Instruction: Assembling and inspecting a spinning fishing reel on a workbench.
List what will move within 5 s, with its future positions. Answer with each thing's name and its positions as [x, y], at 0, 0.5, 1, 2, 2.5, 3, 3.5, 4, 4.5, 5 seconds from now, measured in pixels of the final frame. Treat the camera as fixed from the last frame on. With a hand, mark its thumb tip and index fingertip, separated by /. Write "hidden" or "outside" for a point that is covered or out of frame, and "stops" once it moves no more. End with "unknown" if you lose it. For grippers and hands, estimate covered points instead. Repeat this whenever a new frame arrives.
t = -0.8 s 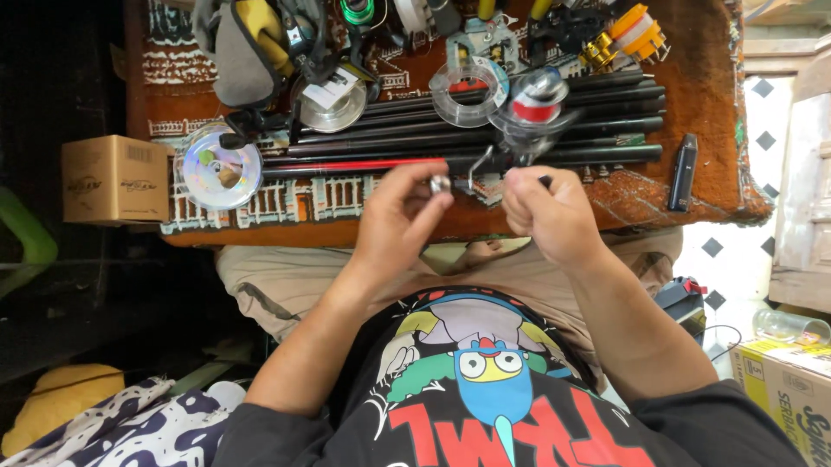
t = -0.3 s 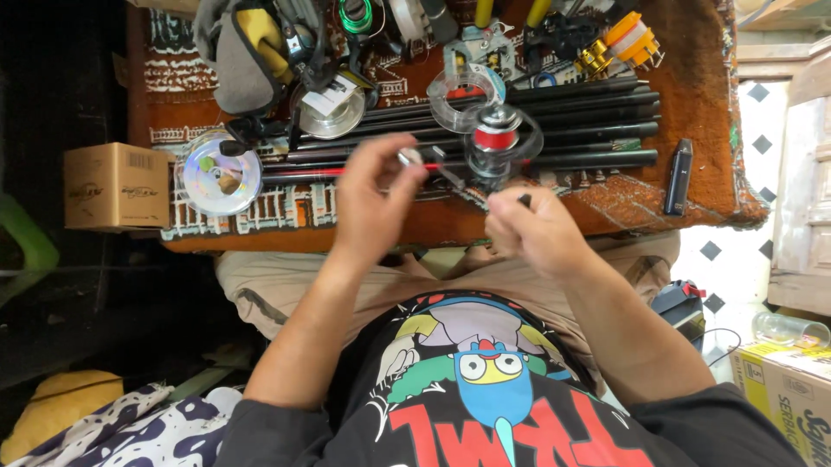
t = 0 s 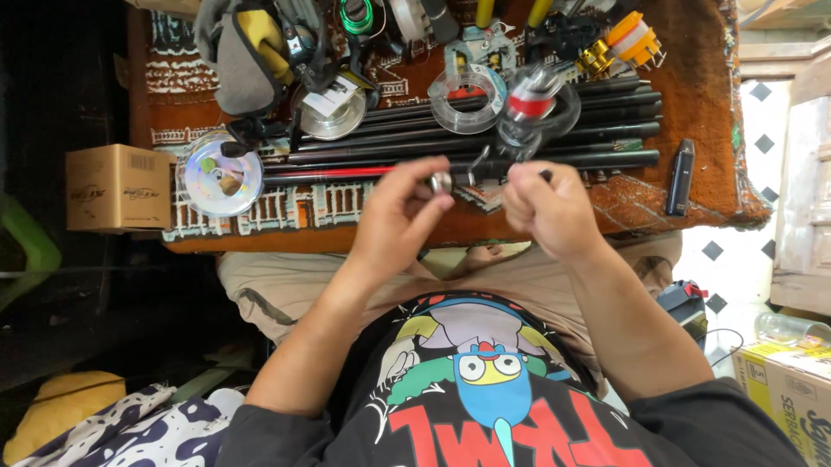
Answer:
silver spinning reel with red line: [522, 130] [500, 158] [524, 132] [568, 122] [554, 137] [550, 139] [520, 158] [521, 156] [514, 166] [513, 153]
left hand: [455, 202]/[449, 168] [432, 169]/[426, 143] [439, 189]/[434, 179] [432, 188]/[431, 180] [433, 186]/[434, 179] [432, 181]/[436, 176] [468, 206]/[482, 195] [467, 206]/[478, 197] [482, 214]/[483, 215] [482, 218]/[477, 222]
right hand: [515, 172]/[540, 206] [582, 169]/[544, 230] [628, 175]/[559, 223] [645, 187]/[624, 233] [630, 194]/[617, 243] [638, 211]/[622, 257] [620, 221]/[604, 259] [618, 224]/[602, 262] [646, 201]/[616, 245] [636, 172]/[611, 226]

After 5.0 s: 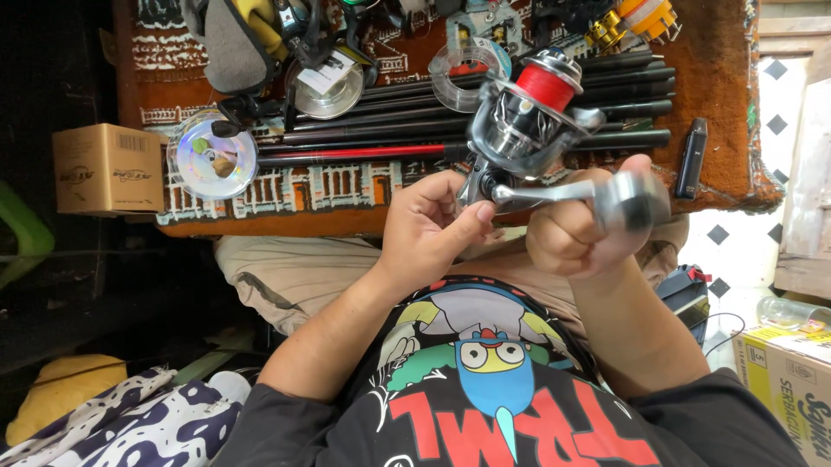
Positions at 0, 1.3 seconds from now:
silver spinning reel with red line: [522, 136] [466, 172]
left hand: [487, 206]/[482, 209] [485, 224]/[455, 138]
right hand: [653, 157]/[624, 214] [538, 218]/[551, 249]

